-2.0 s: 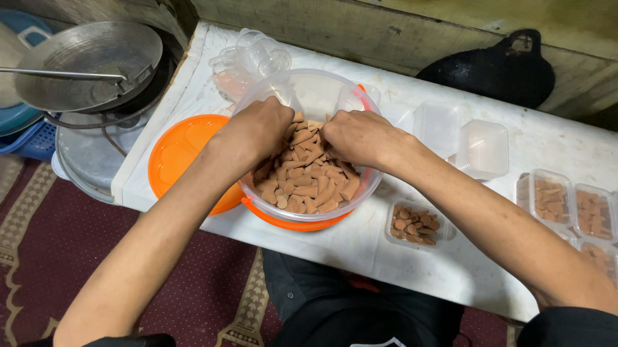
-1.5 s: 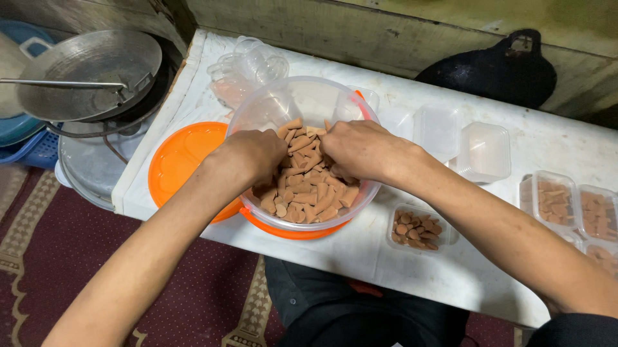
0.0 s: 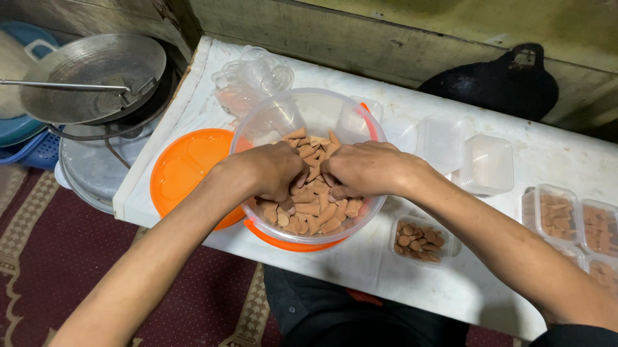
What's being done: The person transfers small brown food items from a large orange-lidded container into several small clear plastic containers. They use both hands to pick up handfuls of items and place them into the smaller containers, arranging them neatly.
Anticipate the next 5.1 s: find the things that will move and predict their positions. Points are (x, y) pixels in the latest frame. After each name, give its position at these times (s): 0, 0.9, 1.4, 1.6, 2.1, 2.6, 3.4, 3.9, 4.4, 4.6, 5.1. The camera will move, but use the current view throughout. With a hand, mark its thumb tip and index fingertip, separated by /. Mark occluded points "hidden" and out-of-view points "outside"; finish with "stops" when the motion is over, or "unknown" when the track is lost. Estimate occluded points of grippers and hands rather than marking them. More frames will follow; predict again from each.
left hand: (288, 212)/(293, 189) (292, 201)/(291, 175) (290, 170)/(294, 160) (301, 178)/(300, 169) (291, 201)/(290, 189) (292, 174)/(286, 163) (302, 191)/(299, 175) (279, 167)/(291, 151) (284, 178)/(291, 160) (282, 185)/(290, 163) (290, 175)/(286, 158)
right hand: (334, 196)/(340, 188) (328, 219)/(334, 188) (333, 196)/(339, 184) (323, 175)/(330, 172) (334, 178)/(338, 174) (341, 189)/(339, 179) (330, 169)/(352, 175) (335, 187)/(338, 190) (341, 205)/(342, 194) (337, 192)/(342, 187) (336, 181)/(346, 179)

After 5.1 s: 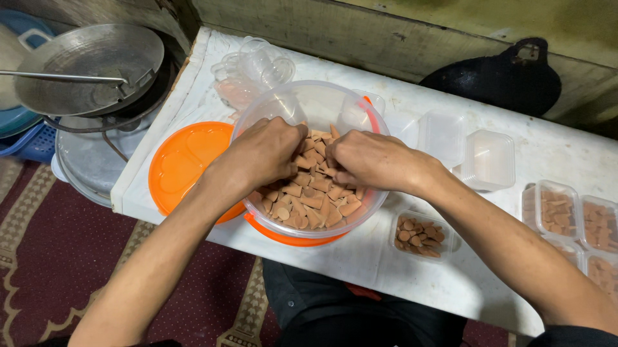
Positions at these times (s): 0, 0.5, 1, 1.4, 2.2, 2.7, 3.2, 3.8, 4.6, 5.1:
small brown cone: hidden (306, 165) (391, 203) (449, 252) (438, 245) hidden hidden hidden hidden hidden
small brown cone: hidden (346, 165) (473, 205) (480, 256) (450, 250) hidden hidden hidden hidden hidden
left hand: (291, 170)/(286, 153) (302, 172)/(302, 160) (393, 210)/(392, 194) (444, 260)/(450, 252) (439, 245)/(438, 242) (428, 248)/(437, 236) (429, 248)/(439, 241) (437, 237)/(435, 233) (422, 237)/(425, 229) (415, 247)/(420, 239)
right hand: (337, 176)/(347, 174) (350, 172)/(355, 163) (476, 206)/(463, 183) (484, 262)/(479, 245) (457, 254)/(454, 249) (455, 254)/(454, 253) (452, 249)/(451, 253) (449, 252)/(449, 250) (448, 246)/(452, 249) (452, 247)/(453, 239)

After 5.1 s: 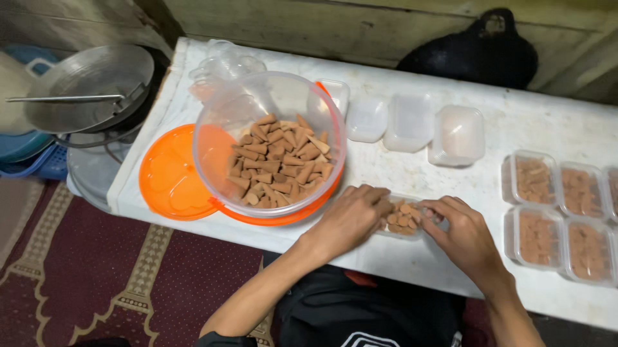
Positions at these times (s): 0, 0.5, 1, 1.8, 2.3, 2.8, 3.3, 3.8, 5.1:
small brown cone: hidden hidden hidden hidden hidden hidden hidden (298, 153) (399, 218)
left hand: (382, 221)/(387, 213) (261, 168)/(276, 161) (245, 141)/(254, 137) (256, 179)/(259, 170) (261, 186)/(273, 185) (260, 197)/(273, 193) (270, 209)/(284, 204) (271, 166)/(280, 159) (378, 227)/(379, 222)
right hand: (420, 218)/(420, 211) (368, 173)/(372, 166) (289, 151)/(294, 148) (287, 197)/(304, 193) (302, 202)/(302, 195) (315, 178)/(320, 169) (321, 170)/(320, 160) (307, 161)/(312, 153) (404, 230)/(405, 218)

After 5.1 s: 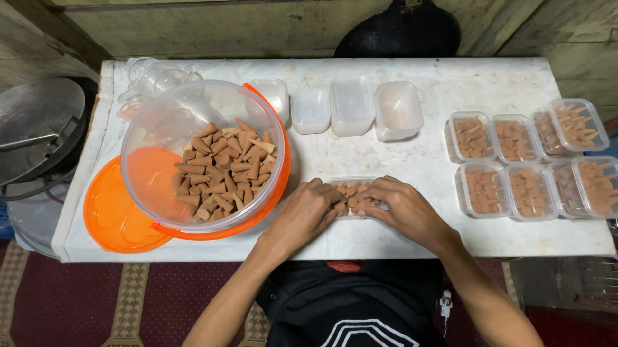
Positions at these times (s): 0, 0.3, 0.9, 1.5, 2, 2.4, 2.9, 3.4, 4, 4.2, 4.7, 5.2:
right hand: (361, 212)/(359, 201) (358, 211)/(357, 199) (353, 217)/(352, 204) (354, 210)/(357, 208) (349, 211)/(355, 212) (346, 209)/(353, 209) (349, 205)/(352, 208) (352, 206)/(356, 207) (343, 207)/(346, 209) (346, 210)/(348, 211) stops

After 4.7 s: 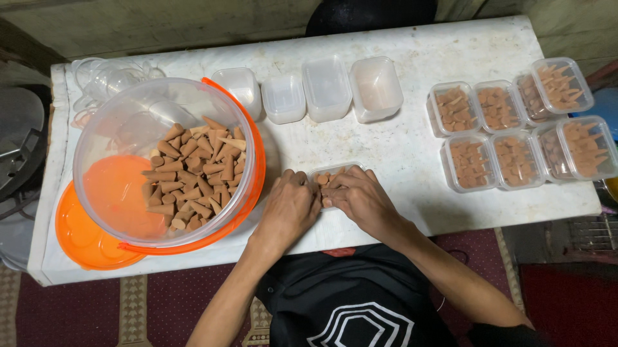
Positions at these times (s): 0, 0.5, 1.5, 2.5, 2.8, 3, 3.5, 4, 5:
left hand: (318, 199)/(313, 199) (320, 204)/(313, 196) (316, 198)/(316, 192) (327, 201)/(317, 202) (326, 203)/(316, 199) (318, 201)/(313, 199) (320, 205)/(318, 196) (322, 205)/(321, 195) (333, 200)/(330, 201)
right hand: (326, 199)/(326, 200) (327, 199)/(329, 204) (331, 197)/(334, 203) (330, 198)/(332, 204) (326, 200)/(334, 204) (329, 199)/(334, 202) (340, 188)/(333, 183) (343, 198)/(341, 194) (352, 186)/(347, 185)

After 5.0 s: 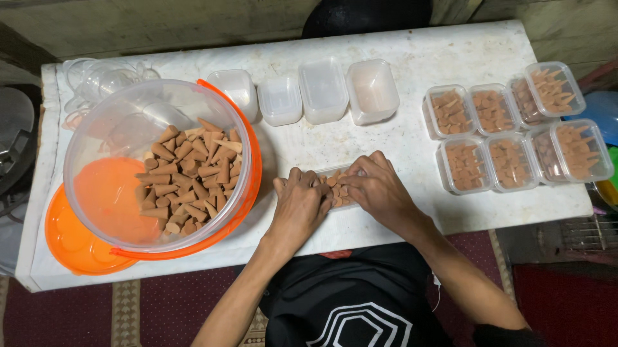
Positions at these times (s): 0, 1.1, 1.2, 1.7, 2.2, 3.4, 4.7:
left hand: (330, 203)/(326, 203) (329, 207)/(330, 207) (330, 208)/(330, 208) (331, 204)/(330, 199) (334, 203)/(333, 196) stops
right hand: (348, 188)/(343, 187) (340, 190)/(343, 190) (341, 188)/(343, 190) (344, 181)/(344, 181) (350, 197)/(353, 198) (361, 191)/(365, 194) (362, 194)/(372, 199)

